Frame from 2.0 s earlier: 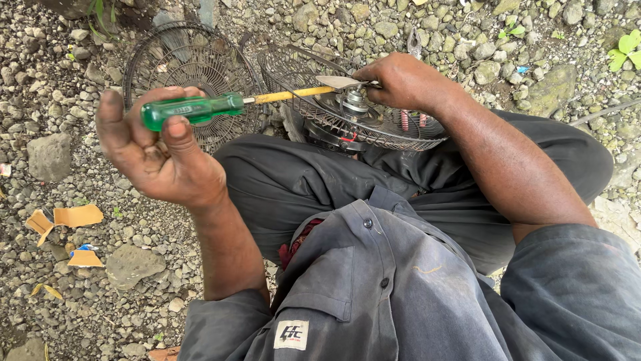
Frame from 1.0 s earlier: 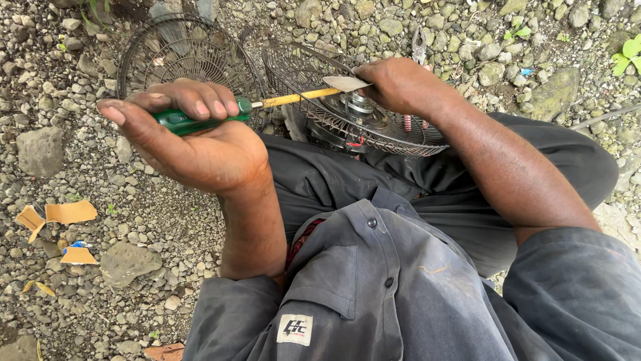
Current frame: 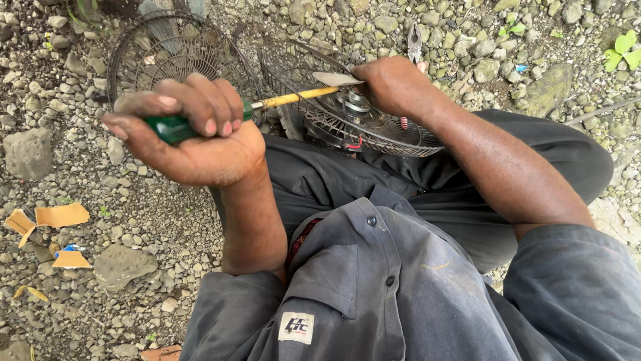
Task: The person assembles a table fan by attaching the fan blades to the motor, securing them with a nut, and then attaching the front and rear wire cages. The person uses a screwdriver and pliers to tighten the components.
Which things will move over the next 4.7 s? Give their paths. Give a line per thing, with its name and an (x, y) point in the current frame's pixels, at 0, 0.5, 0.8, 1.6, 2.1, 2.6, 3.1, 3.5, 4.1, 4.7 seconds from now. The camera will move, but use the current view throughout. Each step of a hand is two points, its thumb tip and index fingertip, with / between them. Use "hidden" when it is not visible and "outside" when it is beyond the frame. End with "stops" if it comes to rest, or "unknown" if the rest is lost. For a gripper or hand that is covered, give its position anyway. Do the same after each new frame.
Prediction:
green-handled screwdriver with yellow shaft: (255, 105) (251, 107) (249, 105) (250, 109) (243, 103) (246, 107) (19, 203) (221, 210) (192, 187) (98, 187)
table fan with blades and rear cage: (349, 108) (349, 108) (349, 108) (352, 109) (352, 111) (356, 110) (359, 102) (370, 93) (359, 95) (335, 107)
front wire cage with grey center cap: (180, 72) (180, 72) (180, 72) (180, 72) (180, 72) (180, 72) (180, 72) (180, 72) (172, 96) (230, 89)
left hand: (117, 131)/(171, 109) (111, 149)/(170, 115) (110, 141)/(150, 108) (122, 142)/(170, 118) (109, 129)/(155, 105) (128, 119)/(170, 103) outside (186, 147)/(185, 160) (166, 153)/(138, 156) (154, 132)/(149, 144)
right hand: (357, 89)/(357, 81) (355, 92)/(353, 76) (356, 92)/(353, 76) (362, 94)/(355, 69) (360, 95)/(351, 71) (364, 92)/(353, 70) (377, 91)/(368, 58) (437, 61)/(443, 73) (413, 74)/(411, 69) (415, 42)/(406, 34)

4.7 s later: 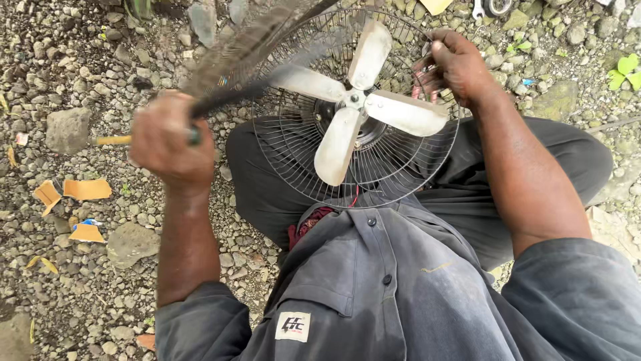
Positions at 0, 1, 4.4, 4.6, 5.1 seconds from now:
green-handled screwdriver with yellow shaft: (126, 139) (245, 183) (217, 136) (239, 84) (251, 107)
table fan with blades and rear cage: (355, 105) (352, 109) (361, 119) (365, 124) (368, 135)
front wire cage with grey center cap: (262, 52) (358, 91) (369, 106) (375, 110) (379, 126)
left hand: (184, 96)/(179, 104) (262, 115)/(247, 104) (241, 80)/(231, 71) (278, 53)/(270, 57) (293, 56)/(289, 59)
right hand: (436, 44)/(428, 38) (442, 38)/(429, 36) (458, 59)/(446, 69) (461, 51)/(445, 62) (441, 42)/(433, 49)

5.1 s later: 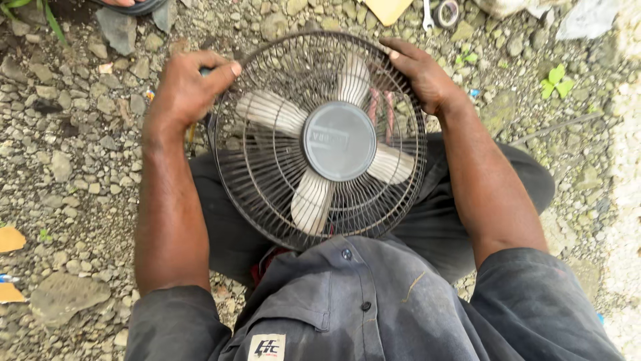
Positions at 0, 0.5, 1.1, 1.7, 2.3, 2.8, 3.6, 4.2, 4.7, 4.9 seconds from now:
green-handled screwdriver with yellow shaft: (192, 128) (229, 69) hidden hidden hidden hidden (156, 126) hidden hidden hidden
table fan with blades and rear cage: (327, 146) (338, 146) (302, 153) (286, 145) (312, 149) (315, 149) (335, 147) stops
front wire cage with grey center cap: (338, 140) (349, 143) (310, 150) (291, 146) (319, 143) (324, 141) (345, 143) stops
left hand: (235, 69)/(232, 70) (250, 64)/(243, 60) (215, 83)/(203, 79) (210, 65)/(195, 64) (225, 73)/(217, 72) (230, 64)/(221, 67) (230, 74)/(225, 84) (229, 105)/(223, 95) (231, 99)/(230, 93) (240, 79)/(237, 84)
right hand: (393, 50)/(384, 54) (362, 36)/(362, 35) (326, 39)/(324, 46) (298, 33)/(304, 41) (305, 29)/(309, 36) (285, 35)/(296, 37) (266, 44)/(282, 40) (270, 46)/(274, 40) (264, 44)/(274, 41) (262, 42)/(275, 40)

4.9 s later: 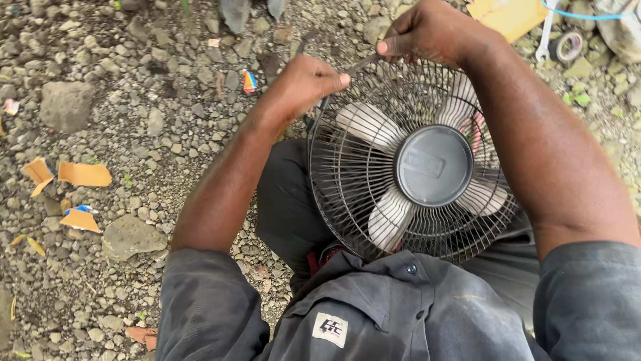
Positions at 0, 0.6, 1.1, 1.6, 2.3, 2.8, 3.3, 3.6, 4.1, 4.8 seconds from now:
green-handled screwdriver with yellow shaft: hidden hidden (310, 117) (297, 152) (273, 210) (257, 155) (239, 92) (250, 90) (268, 87) (290, 84)
table fan with blades and rear cage: (421, 168) (424, 164) (422, 165) (413, 163) (422, 158) (422, 126) (441, 79) (435, 66) (428, 87) (418, 88)
front wire cage with grey center cap: (433, 165) (434, 165) (431, 166) (424, 164) (443, 141) (455, 121) (424, 110) (396, 98) (378, 94) (370, 113)
left hand: (346, 82)/(338, 85) (355, 74)/(348, 82) (353, 75)/(349, 74) (329, 99)/(324, 93) (355, 172)/(319, 117) (371, 120)/(353, 100) (345, 72)/(350, 48) (333, 30)/(341, 11) (411, 40)/(378, 3) (387, 50)/(350, 2)
right hand: (378, 50)/(387, 49) (410, 49)/(411, 41) (434, 45)/(430, 48) (486, 60)/(474, 74) (520, 85)/(487, 100) (591, 75)/(534, 61) (550, 77)/(498, 67) (546, 102)/(530, 55) (380, 140)/(454, 85) (437, 158)/(464, 91)

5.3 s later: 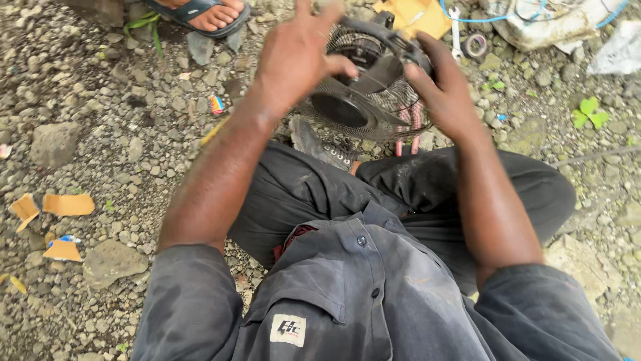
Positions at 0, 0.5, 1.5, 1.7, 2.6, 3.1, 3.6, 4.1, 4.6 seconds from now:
green-handled screwdriver with yellow shaft: (218, 128) (263, 82) (272, 71) (397, 28) (438, 54) (393, 68) (357, 74) (413, 73) (468, 73)
table fan with blades and rear cage: (369, 68) (374, 73) (388, 89) (385, 89) (393, 81) (391, 84) (383, 78) (377, 31) hidden
front wire cage with grey center cap: (343, 108) (365, 116) (409, 120) (406, 120) (398, 122) (389, 128) (392, 114) hidden hidden
left hand: (351, 70)/(334, 10) (339, 81)/(337, 6) (125, 126)/(82, 35) outside (394, 85)/(420, 34) (379, 94)/(367, 55) (346, 77)/(311, 53) (462, 123)/(431, 86) (459, 183)/(457, 150)
right hand: (414, 69)/(424, 38) (477, 61)/(456, 51) (521, 38)/(484, 46) (520, 37)/(482, 45) (510, 32)/(476, 42) (493, 48)/(469, 54) (499, 48)/(467, 64) (495, 45)/(467, 58) unknown

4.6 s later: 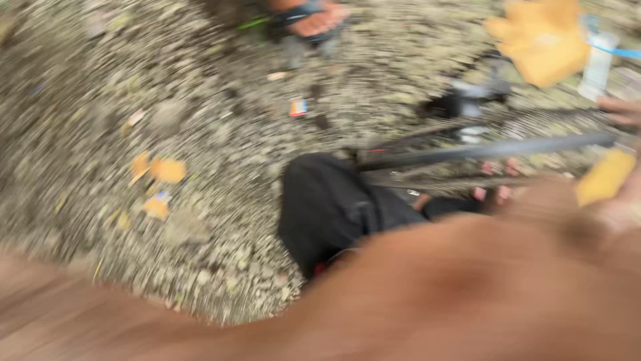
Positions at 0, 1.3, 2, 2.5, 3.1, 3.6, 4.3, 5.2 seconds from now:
green-handled screwdriver with yellow shaft: (601, 178) (462, 140) (506, 129) (493, 120) (479, 135) (503, 135) (574, 154) (557, 138)
table fan with blades and rear cage: hidden (481, 113) (480, 121) (480, 122) (478, 124) (478, 121) (513, 123) (482, 126)
front wire cage with grey center cap: hidden (488, 154) (480, 160) (477, 160) (476, 164) (480, 163) (480, 162) (475, 163)
left hand: (545, 328)/(555, 271) (430, 149)/(390, 139) (476, 137)/(441, 116) (464, 125)/(429, 108) (436, 136)/(387, 115) (466, 125)/(404, 110) (511, 140)/(478, 109) (463, 134)/(462, 109)

